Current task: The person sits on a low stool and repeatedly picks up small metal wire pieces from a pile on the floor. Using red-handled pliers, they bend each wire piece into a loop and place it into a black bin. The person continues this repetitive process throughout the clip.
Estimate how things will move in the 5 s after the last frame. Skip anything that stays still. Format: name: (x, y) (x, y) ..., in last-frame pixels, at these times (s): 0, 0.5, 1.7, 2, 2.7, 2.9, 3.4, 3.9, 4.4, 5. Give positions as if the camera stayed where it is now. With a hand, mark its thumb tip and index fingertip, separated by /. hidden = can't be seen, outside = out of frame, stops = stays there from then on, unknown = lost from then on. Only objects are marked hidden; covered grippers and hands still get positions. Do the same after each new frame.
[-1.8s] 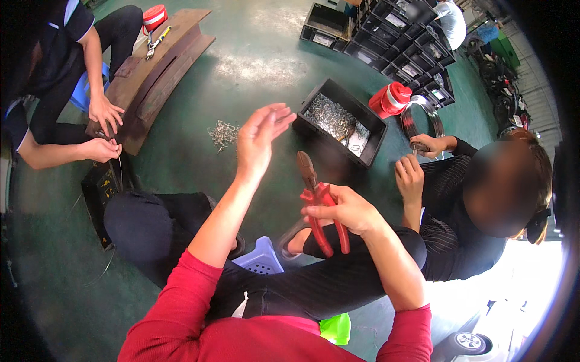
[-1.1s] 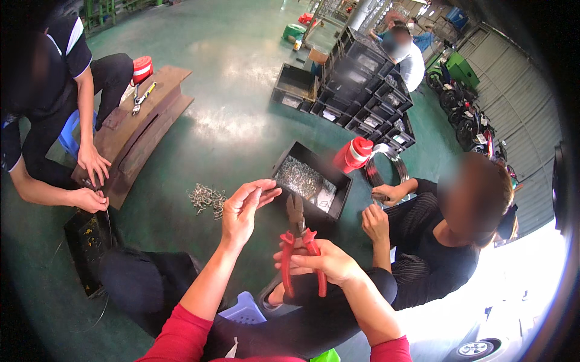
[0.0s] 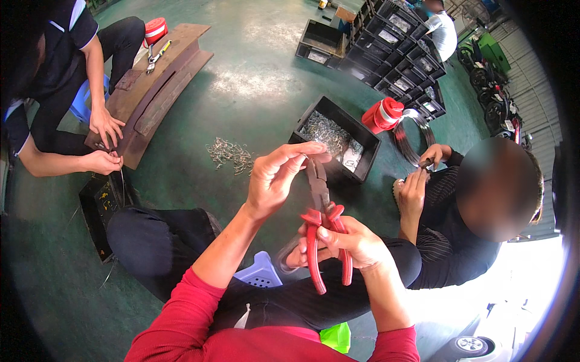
red-handled pliers: (323, 214) (346, 201) (364, 189) (352, 208) (357, 206) (359, 207) (359, 207) (358, 200) (371, 197) (371, 210)
small metal wire piece: (316, 152) (319, 162) (322, 164) (322, 159) (332, 172) (336, 175) (337, 177) (338, 170) (333, 148) hidden
left hand: (302, 158)/(318, 147) (310, 167)/(316, 170) (312, 165)/(328, 165) (313, 162)/(327, 160) (321, 177)/(338, 176) (324, 181)/(340, 178) (329, 185)/(341, 180) (325, 182)/(340, 173) (329, 146)/(329, 134) (253, 167)/(251, 164)
right hand: (320, 228)/(299, 227) (340, 217)/(342, 204) (376, 204)/(375, 177) (348, 226)/(346, 219) (349, 222)/(354, 212) (348, 221)/(352, 212) (351, 219)/(353, 208) (350, 209)/(351, 198) (362, 204)/(362, 195) (366, 217)/(366, 207)

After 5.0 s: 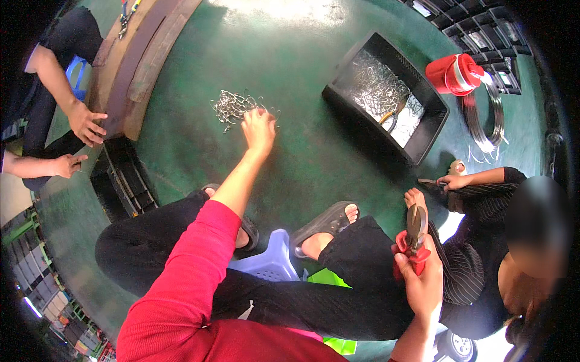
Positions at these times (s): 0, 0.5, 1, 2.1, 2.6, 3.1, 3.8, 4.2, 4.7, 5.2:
red-handled pliers: (413, 248) (410, 241) (370, 267) (349, 289) (366, 280) (360, 288) (361, 299) (361, 301) (373, 287) (371, 272)
small metal wire piece: hidden (302, 107) (321, 237) (311, 263) (331, 261) (334, 268) (334, 276) (333, 278) (341, 273) (340, 265)
left hand: (275, 122)/(272, 119) (302, 110)/(297, 110) (310, 243)/(330, 232) (295, 281)/(313, 271) (299, 292)/(320, 279) (298, 300)/(323, 289) (298, 303)/(324, 292) (299, 302)/(324, 292) (306, 303)/(324, 298) (303, 300)/(317, 295)
right hand: (403, 256)/(408, 242) (394, 253)/(403, 233) (359, 283)/(365, 268) (337, 307)/(348, 290) (352, 291)/(360, 278) (345, 302)/(346, 286) (342, 315)/(349, 295) (342, 316)/(351, 297) (357, 292)/(363, 282) (368, 276)/(366, 266)

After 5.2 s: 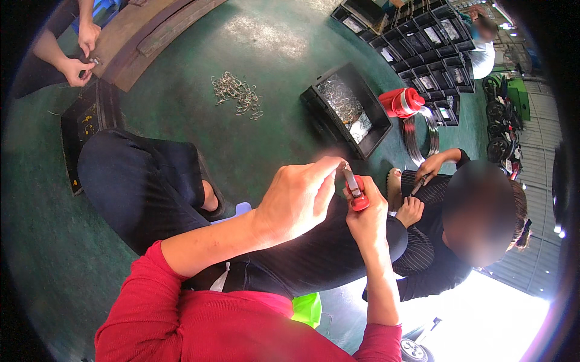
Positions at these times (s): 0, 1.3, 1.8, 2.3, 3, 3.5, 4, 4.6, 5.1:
red-handled pliers: (355, 191) (325, 213) (353, 189) (348, 188) (347, 197) (347, 199) (349, 202) (346, 195) (339, 180)
small metal wire piece: (342, 164) (328, 146) (334, 149) (334, 144) (333, 150) (332, 156) (342, 169) (338, 162) (330, 149)
left hand: (328, 174)/(341, 162) (325, 146)/(341, 143) (322, 139)/(330, 152) (323, 149)/(326, 148) (321, 149)/(331, 152) (324, 156)/(333, 160) (327, 172)/(345, 171) (327, 171)/(342, 166) (320, 156)/(338, 148)
right hand: (351, 200)/(353, 182) (322, 228)/(297, 221) (349, 202)/(359, 190) (337, 202)/(348, 190) (336, 210)/(341, 196) (335, 213)/(343, 202) (337, 216)/(342, 204) (334, 205)/(338, 195) (329, 197)/(332, 182)

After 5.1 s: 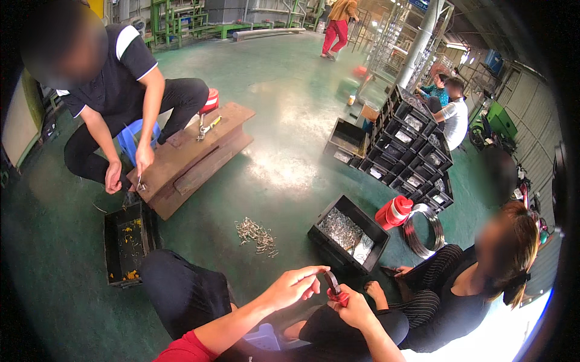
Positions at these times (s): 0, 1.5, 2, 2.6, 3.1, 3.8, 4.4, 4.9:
red-handled pliers: (336, 291) (340, 308) (340, 308) (353, 278) (335, 294) (330, 301) (337, 297) (340, 294)
small metal wire piece: hidden hidden hidden (325, 237) (319, 265) (313, 273) (318, 276) (320, 278)
left hand: (315, 276)/(328, 269) (267, 243)/(268, 241) (273, 242)/(274, 240) (317, 241)/(320, 236) (309, 266)/(319, 264) (304, 275)/(315, 272) (308, 279)/(317, 276) (311, 282)/(318, 278)
right hand: (330, 305)/(331, 294) (350, 312)/(346, 304) (350, 311)/(346, 304) (346, 289)/(348, 281) (329, 307)/(328, 299) (324, 313)/(325, 307) (332, 305)/(335, 297) (340, 301)/(336, 290)

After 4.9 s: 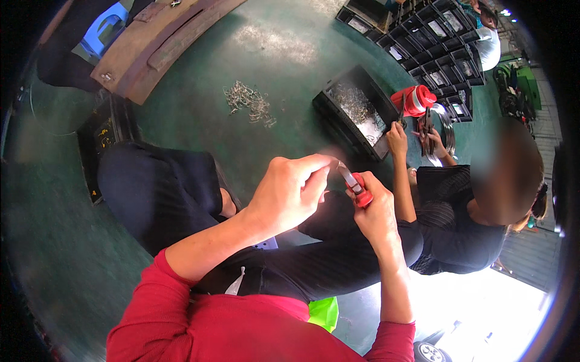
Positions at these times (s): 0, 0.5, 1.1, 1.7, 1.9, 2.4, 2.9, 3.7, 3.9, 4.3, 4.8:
red-handled pliers: (357, 188) (356, 183) (344, 201) (332, 217) (336, 214) (355, 199) (355, 190) (349, 190) (350, 187) (371, 187) (374, 191)
small metal wire piece: (335, 162) (336, 160) (323, 134) (332, 149) (330, 153) (337, 161) (340, 159) (337, 162) (333, 156) (338, 131) hidden
left hand: (327, 170)/(335, 164) (327, 170)/(337, 158) (320, 138)/(328, 136) (326, 151)/(341, 145) (318, 139)/(335, 134) (326, 167)/(337, 163) (328, 167)/(340, 162) (327, 172)/(337, 162) (329, 169)/(339, 153) (338, 138)/(335, 133) (282, 116)/(281, 113)
right hand: (356, 198)/(354, 181) (356, 194)/(358, 171) (332, 212)/(329, 205) (331, 229)/(305, 225) (327, 227)/(317, 227) (342, 209)/(349, 203) (346, 198)/(350, 189) (345, 198)/(348, 185) (338, 198)/(344, 187) (357, 193)/(354, 187) (360, 195)/(359, 191)

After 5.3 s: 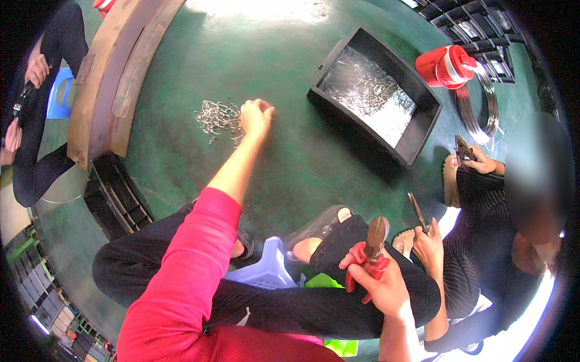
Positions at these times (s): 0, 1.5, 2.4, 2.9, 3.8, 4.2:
red-handled pliers: (371, 257) (327, 294) (321, 252) (324, 254) (319, 271) (316, 280)
small metal wire piece: hidden (281, 253) (272, 226) (271, 226) (273, 254) (271, 265)
left hand: (274, 108)/(267, 104) (261, 267)/(266, 237) (256, 261)/(256, 232) (256, 256)/(257, 232) (254, 287)/(294, 266) (252, 297)/(293, 277)
right hand: (347, 268)/(351, 256) (305, 309)/(314, 291) (324, 268)/(331, 249) (330, 266)/(337, 252) (320, 287)/(326, 274) (308, 297)/(317, 286)

